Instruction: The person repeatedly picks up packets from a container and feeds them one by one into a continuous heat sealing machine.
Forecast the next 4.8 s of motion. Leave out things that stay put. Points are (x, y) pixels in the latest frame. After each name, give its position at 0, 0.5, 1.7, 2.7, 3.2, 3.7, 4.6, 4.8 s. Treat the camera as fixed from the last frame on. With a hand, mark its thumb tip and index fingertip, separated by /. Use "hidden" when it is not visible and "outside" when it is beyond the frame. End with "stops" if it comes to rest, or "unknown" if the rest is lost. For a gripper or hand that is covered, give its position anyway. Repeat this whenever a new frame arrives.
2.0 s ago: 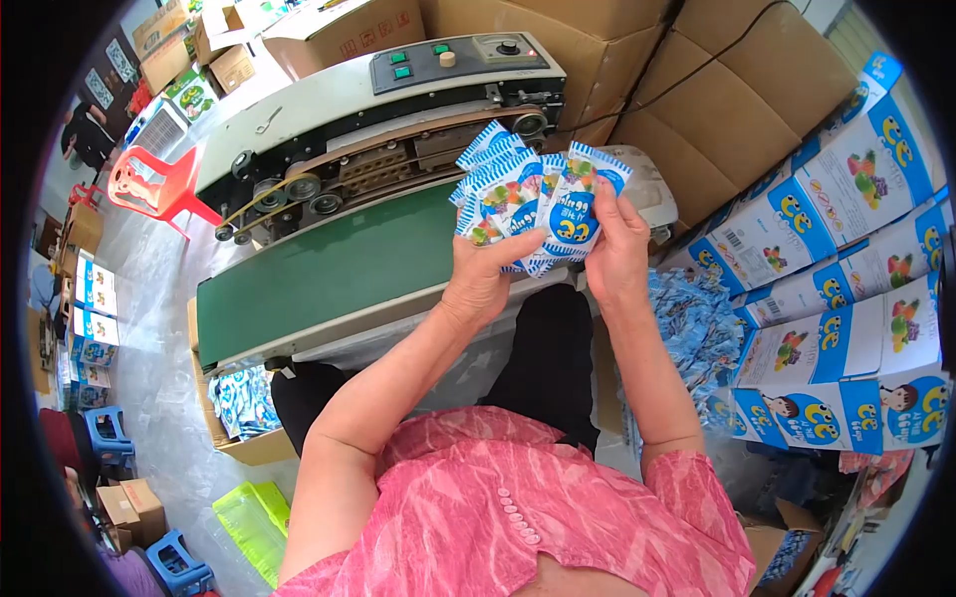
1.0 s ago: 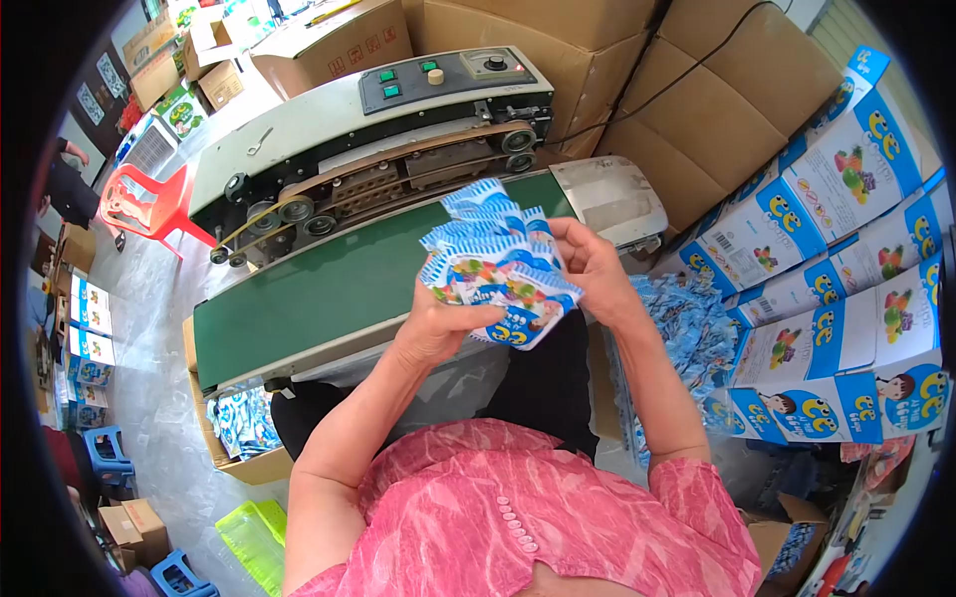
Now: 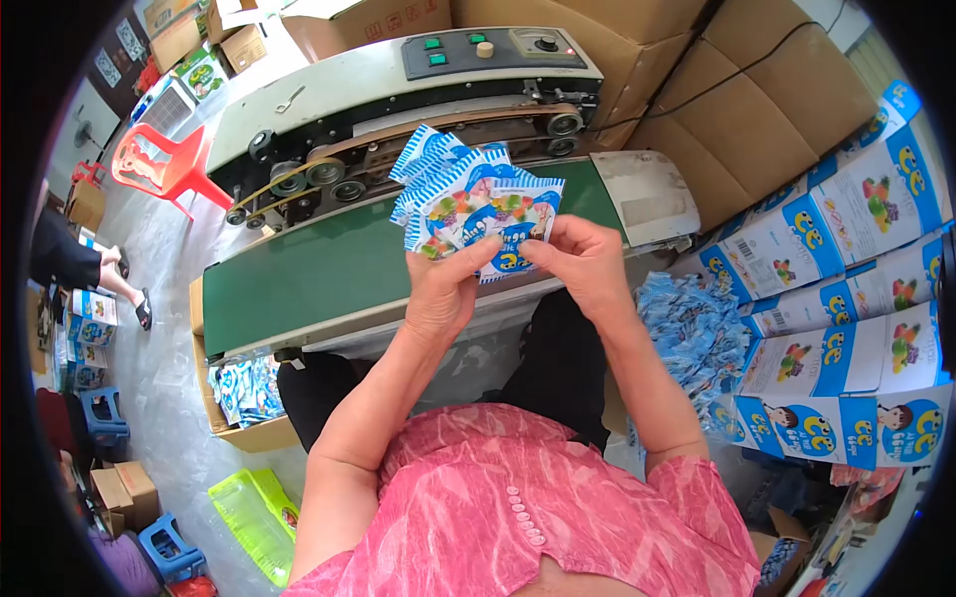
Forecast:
bunch of blue snack packets: (466, 201) (467, 208) (492, 246) (504, 262) (510, 212) (659, 169) (543, 263) (519, 261)
blue snack packet: (484, 179) (350, 208) hidden hidden hidden hidden hidden hidden
blue snack packet: (526, 221) (586, 162) (294, 228) hidden hidden hidden hidden hidden
blue snack packet: hidden hidden (560, 163) (308, 223) (308, 223) hidden hidden hidden
blue snack packet: hidden hidden hidden (590, 162) (490, 176) (358, 209) (358, 209) hidden
blue snack packet: hidden hidden hidden hidden hidden hidden (623, 174) (600, 157)
left hand: (496, 244)/(468, 189) (490, 252)/(463, 193) (495, 303)/(485, 232) (511, 313)/(500, 238) (537, 257)/(516, 193) (672, 218)/(656, 163) (550, 317)/(544, 247) (527, 316)/(510, 242)
right hand: (537, 241)/(533, 225) (591, 165)/(589, 168) (576, 169)/(573, 168) (590, 165)/(583, 160) (586, 235)/(587, 173) (663, 202)/(695, 158) (629, 173)/(617, 174) (598, 158)/(595, 159)

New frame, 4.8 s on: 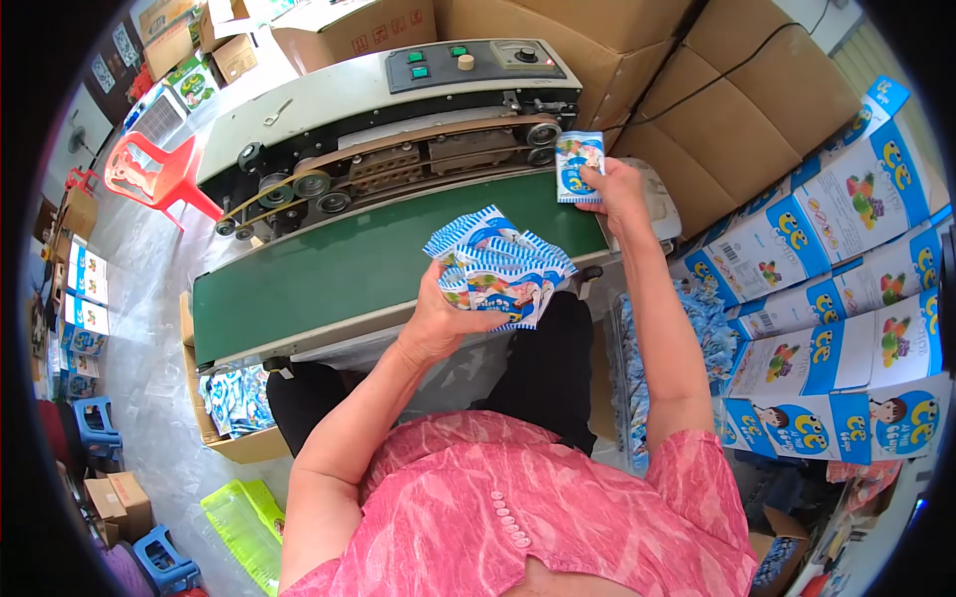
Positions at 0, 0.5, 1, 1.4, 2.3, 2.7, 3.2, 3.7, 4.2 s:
bunch of blue snack packets: (497, 269) (481, 239) (515, 239) (510, 224) (478, 245) (478, 223) (465, 225) (454, 224) (460, 217)
blue snack packet: (580, 166) (460, 171) (460, 171) (460, 171) hidden hidden hidden hidden hidden
blue snack packet: hidden hidden hidden hidden (548, 171) (465, 167) (465, 167) (465, 167) hidden
blue snack packet: hidden hidden hidden hidden hidden (542, 205) (552, 204) (550, 165) hidden
blue snack packet: hidden hidden hidden hidden hidden hidden hidden (509, 198) (579, 183)
left hand: (507, 322)/(489, 250) (504, 293)/(485, 223) (529, 290)/(511, 223) (535, 262)/(505, 209) (498, 281)/(464, 228) (507, 257)/(472, 205) (502, 257)/(468, 210) (485, 255)/(451, 209) (501, 252)/(471, 205)
right hand: (577, 166)/(574, 167) (551, 228)/(538, 212) (594, 212)/(583, 201) (596, 206)/(579, 200) (565, 160)/(570, 151) (557, 220)/(548, 210) (559, 222)/(556, 220) (564, 162)/(566, 164) (591, 183)/(580, 192)

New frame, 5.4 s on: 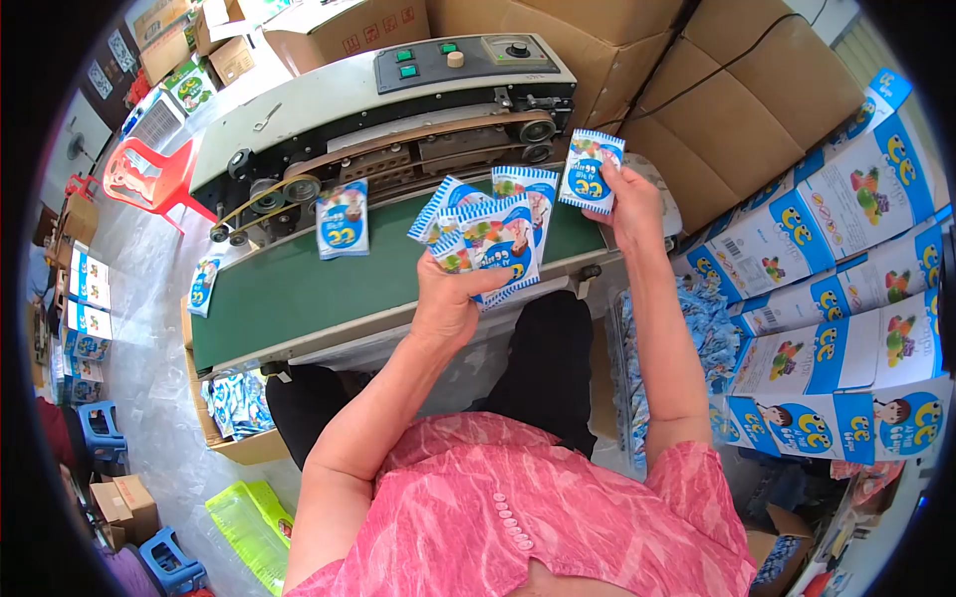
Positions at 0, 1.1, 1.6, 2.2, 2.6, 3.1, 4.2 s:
bunch of blue snack packets: (485, 234) (493, 245) (493, 255) (484, 249) (490, 253) (475, 246) (584, 205)
blue snack packet: (590, 170) (347, 217) (347, 217) hidden hidden hidden hidden
blue snack packet: hidden (550, 164) (431, 195) (431, 195) (431, 195) hidden hidden
blue snack packet: hidden hidden (536, 195) (567, 167) (475, 178) (475, 178) hidden
blue snack packet: hidden hidden hidden (517, 213) (530, 212) (552, 166) (301, 241)
left hand: (513, 276)/(494, 227) (511, 280)/(488, 227) (519, 278)/(504, 233) (500, 281)/(485, 238) (506, 281)/(493, 239) (496, 270)/(480, 229) (600, 226)/(598, 204)
right hand: (602, 162)/(590, 170) (556, 150)/(555, 153) (551, 209)/(540, 212) (572, 155)/(564, 163) (543, 209)/(534, 215) (565, 154)/(560, 157) (664, 185)/(658, 172)

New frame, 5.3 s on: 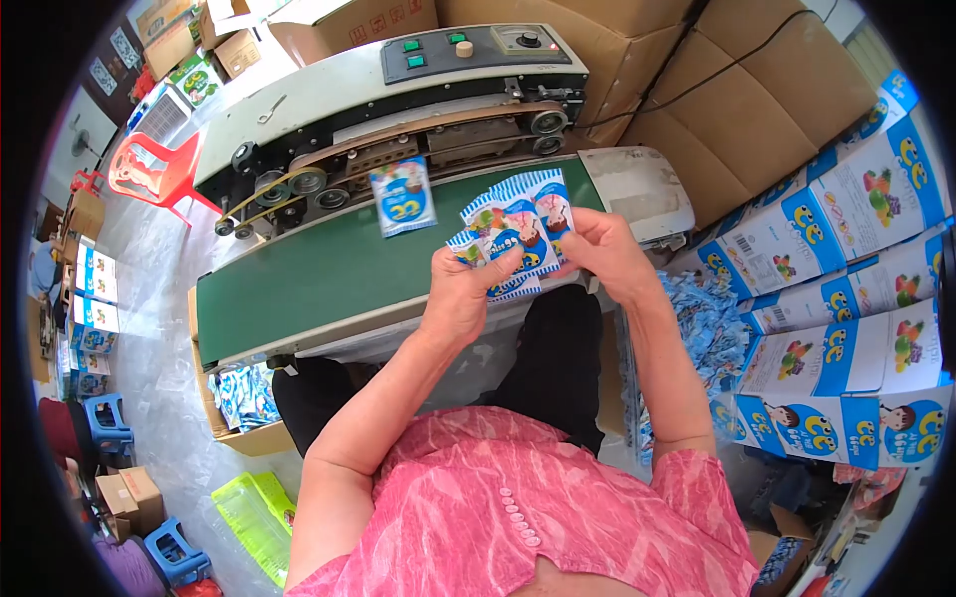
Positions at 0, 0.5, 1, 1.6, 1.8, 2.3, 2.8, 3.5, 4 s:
bunch of blue snack packets: (511, 233) (498, 239) (505, 254) hidden hidden hidden hidden hidden hidden
blue snack packet: (544, 209) (568, 159) (446, 187) (446, 187) (446, 187) (446, 187) hidden hidden hidden
blue snack packet: hidden hidden (572, 198) (502, 171) (502, 171) (502, 171) (502, 171) hidden hidden
blue snack packet: hidden hidden hidden (499, 248) (553, 228) (554, 167) (491, 230) (491, 230) hidden
blue snack packet: hidden hidden hidden hidden hidden hidden hidden (694, 445) (670, 438)
left hand: (519, 252)/(513, 223) (514, 252)/(506, 223) (526, 254)/(518, 230) (499, 228)/(501, 214) (537, 239)/(535, 217) (523, 264)/(518, 239) (578, 357)/(582, 337) (626, 393)/(632, 375) (656, 442)/(663, 427)
right hand: (550, 238)/(533, 226) (573, 158)/(568, 161) (572, 194)/(561, 195) (550, 198)/(548, 194) (558, 227)/(548, 224) (561, 158)/(560, 159) (748, 378)/(745, 378) (694, 447)/(701, 450) (709, 411)/(705, 408)

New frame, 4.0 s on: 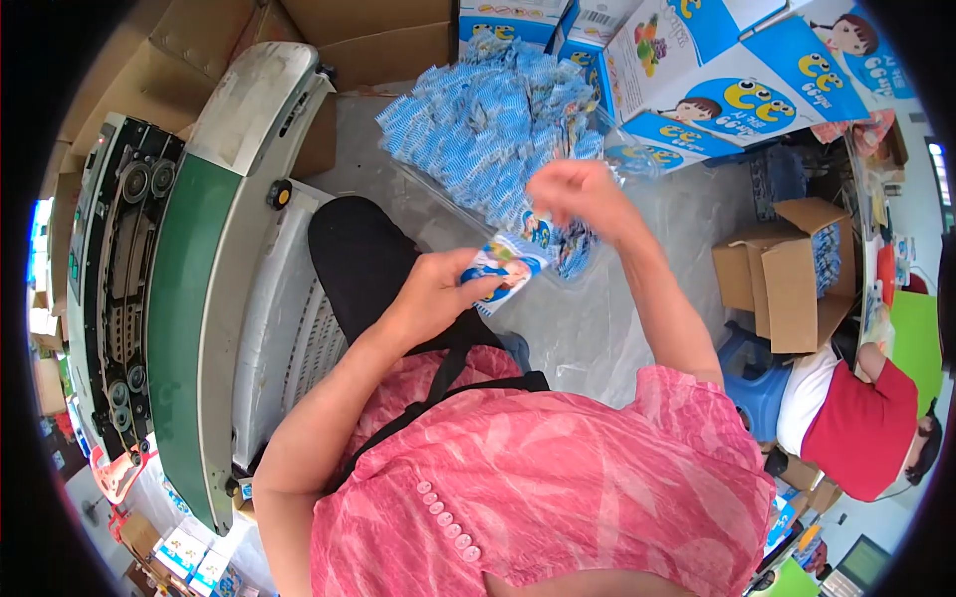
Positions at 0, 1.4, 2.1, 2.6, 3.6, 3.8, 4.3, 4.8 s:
blue snack packet: (503, 272) (433, 275) (157, 341) (158, 364) (120, 307) stops
blue snack packet: hidden (486, 232) (160, 209) (152, 214) (140, 443) (140, 443) hidden hidden
left hand: (494, 289)/(496, 260) (439, 275)/(441, 251) (149, 334)/(152, 313) (148, 356)/(152, 335) (191, 343)/(174, 325) (239, 320)/(221, 297) (362, 280)/(357, 255) (376, 275)/(373, 252)
right hand: (545, 190)/(541, 188) (522, 210)/(508, 202) (182, 208)/(189, 207) (166, 193)/(173, 187) (168, 184)/(179, 180) (387, 81)/(401, 87) (555, 105)/(573, 119) (576, 114)/(583, 118)

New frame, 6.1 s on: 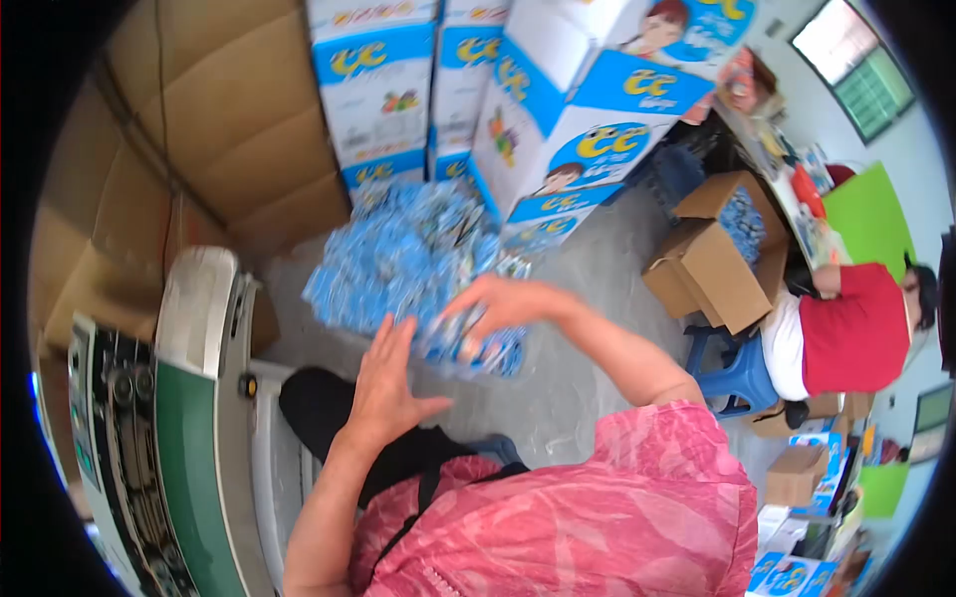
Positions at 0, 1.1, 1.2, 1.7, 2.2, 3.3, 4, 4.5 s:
handful of blue snack packets: (445, 337) (164, 376) (143, 340) (161, 310) (205, 487) (232, 519) (230, 527) (234, 544)
left hand: (428, 382)/(419, 328) (223, 384)/(195, 348) (205, 369)/(179, 326) (199, 329)/(166, 312) (237, 490)/(198, 462) (254, 520)/(221, 499) (248, 527)/(219, 507) (265, 558)/(223, 537)
right hand: (477, 342)/(448, 318) (187, 396)/(167, 346) (158, 379)/(143, 340) (166, 327)/(163, 305) (229, 470)/(215, 441) (255, 512)/(247, 493) (239, 509)/(238, 495) (264, 524)/(253, 515)

